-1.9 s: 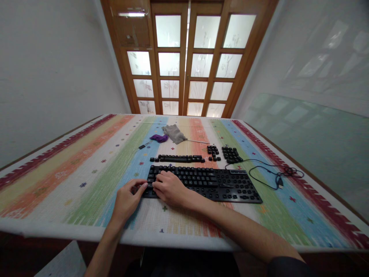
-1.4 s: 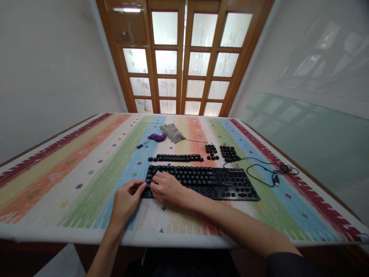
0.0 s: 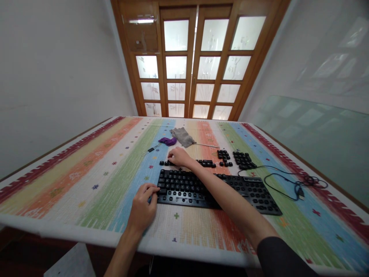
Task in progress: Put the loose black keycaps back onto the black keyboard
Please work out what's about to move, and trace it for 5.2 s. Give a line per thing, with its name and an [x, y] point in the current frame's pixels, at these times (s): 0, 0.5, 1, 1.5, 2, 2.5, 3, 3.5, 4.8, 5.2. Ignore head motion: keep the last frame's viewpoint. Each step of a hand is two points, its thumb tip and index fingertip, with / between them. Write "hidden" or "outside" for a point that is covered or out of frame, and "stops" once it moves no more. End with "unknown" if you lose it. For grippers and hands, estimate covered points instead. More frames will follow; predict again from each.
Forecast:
black keycap: [169, 157] [168, 159] [173, 187] [168, 191] [168, 192] [168, 191] [170, 190] hidden hidden hidden
black keycap: [174, 160] [174, 160] [174, 160] [174, 160] [174, 160] [174, 160] [174, 160] [174, 159] [171, 166] [173, 187]
left hand: [154, 192]/[160, 192] [154, 193]/[161, 194] [161, 195]/[165, 192] [164, 196]/[166, 191] [164, 198]/[169, 194] [164, 197]/[168, 198] [165, 196]/[171, 191] [166, 199]/[174, 189] [168, 199]/[174, 186] [166, 195]/[169, 181]
right hand: [170, 159]/[169, 159] [170, 158]/[168, 158] [174, 189]/[173, 187] [170, 194]/[167, 191] [168, 197]/[169, 198] [167, 197]/[167, 198] [170, 190]/[172, 191] [174, 159]/[173, 160] [171, 167]/[171, 167] [175, 189]/[173, 189]

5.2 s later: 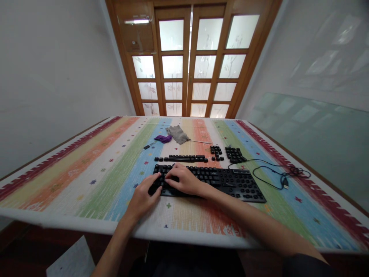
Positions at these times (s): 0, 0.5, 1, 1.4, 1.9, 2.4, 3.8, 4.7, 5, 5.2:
black keycap: [165, 179] [167, 183] [167, 184] [167, 183] [167, 183] [167, 183] [171, 186] hidden hidden hidden
black keycap: [171, 156] [171, 156] [171, 156] [171, 156] [171, 156] [171, 156] [173, 156] [170, 153] [174, 165] [174, 179]
left hand: [159, 187]/[161, 174] [164, 187]/[169, 182] [165, 187]/[169, 182] [165, 187]/[169, 183] [164, 187]/[168, 183] [164, 187]/[168, 183] [166, 190]/[172, 184] [168, 192]/[174, 179] [168, 191]/[172, 178] [168, 191]/[171, 176]
right hand: [167, 181]/[166, 181] [167, 187]/[168, 188] [168, 187]/[169, 189] [168, 186]/[168, 189] [169, 185]/[167, 188] [168, 185]/[168, 189] [175, 157]/[172, 158] [171, 153]/[170, 152] [174, 166]/[174, 165] [175, 180]/[175, 180]

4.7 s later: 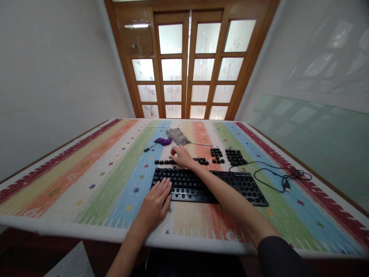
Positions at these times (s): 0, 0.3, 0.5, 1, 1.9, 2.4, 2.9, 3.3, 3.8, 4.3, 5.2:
black keycap: [171, 156] [174, 168] [175, 183] [172, 187] [172, 189] [172, 188] [173, 189] [174, 190] [174, 190] [174, 190] hidden
black keycap: [174, 159] [174, 159] [174, 159] [174, 159] [174, 159] [174, 159] [174, 159] [174, 159] [174, 157] [175, 159] [178, 188]
right hand: [171, 156]/[171, 155] [175, 169]/[175, 169] [176, 184]/[176, 184] [172, 190]/[173, 191] [173, 190]/[175, 194] [173, 189]/[174, 193] [169, 194]/[171, 195] [176, 165]/[176, 168] [174, 158]/[173, 160] [174, 161]/[174, 160] [177, 190]/[178, 192]

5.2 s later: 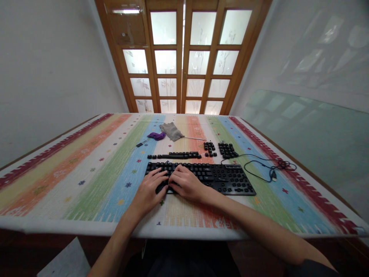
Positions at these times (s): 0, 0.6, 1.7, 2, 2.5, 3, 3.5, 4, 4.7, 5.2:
left hand: [165, 185]/[170, 179] [167, 186]/[171, 181] [166, 188]/[171, 182] [173, 190]/[178, 187] [176, 192]/[180, 190] [179, 191]/[181, 190] stops
right hand: [169, 184]/[170, 186] [170, 184]/[170, 187] [187, 180]/[185, 181] [192, 187]/[190, 188] [189, 188]/[188, 188] [189, 187]/[188, 188] [189, 187]/[188, 186] [187, 189]/[186, 185] [185, 190]/[185, 183] [188, 189]/[188, 188]

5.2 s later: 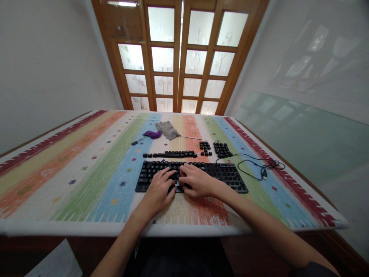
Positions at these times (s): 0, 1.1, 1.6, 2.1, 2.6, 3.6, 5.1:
left hand: [174, 187]/[175, 188] [172, 186]/[174, 188] [172, 186]/[174, 188] [172, 186]/[174, 188] [172, 186]/[174, 187] [156, 186]/[157, 182] [156, 182]/[157, 181]

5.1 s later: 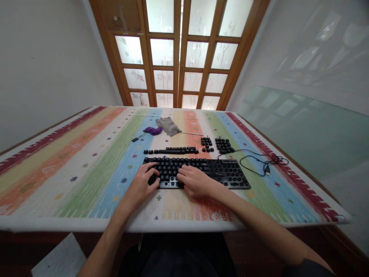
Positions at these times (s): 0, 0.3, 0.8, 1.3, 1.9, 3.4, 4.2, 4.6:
right hand: [185, 184]/[181, 184] [185, 184]/[180, 184] [185, 184]/[181, 184] [185, 184]/[181, 185] [185, 184]/[182, 185] [183, 179]/[183, 182] [168, 147]/[168, 149] [166, 147]/[166, 148]

